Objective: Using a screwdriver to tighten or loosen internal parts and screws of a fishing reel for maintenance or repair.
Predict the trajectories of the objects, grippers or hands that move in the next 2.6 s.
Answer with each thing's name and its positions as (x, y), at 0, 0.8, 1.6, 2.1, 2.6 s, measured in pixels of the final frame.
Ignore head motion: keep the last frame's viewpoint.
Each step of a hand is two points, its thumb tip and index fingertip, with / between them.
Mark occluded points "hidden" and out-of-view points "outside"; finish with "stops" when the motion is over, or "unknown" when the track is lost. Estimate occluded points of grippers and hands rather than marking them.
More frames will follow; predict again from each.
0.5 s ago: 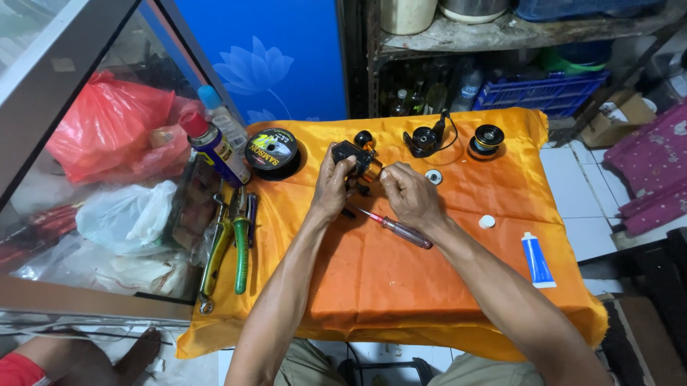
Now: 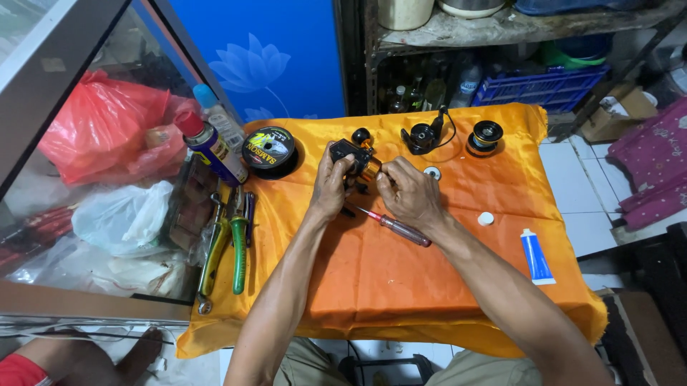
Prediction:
black fishing reel body with handle: (354, 158) (352, 158) (343, 166) stops
right hand: (381, 173)/(382, 178) (380, 175)/(379, 170) (366, 188)/(369, 185) (366, 187)/(365, 204) (363, 188)/(364, 184)

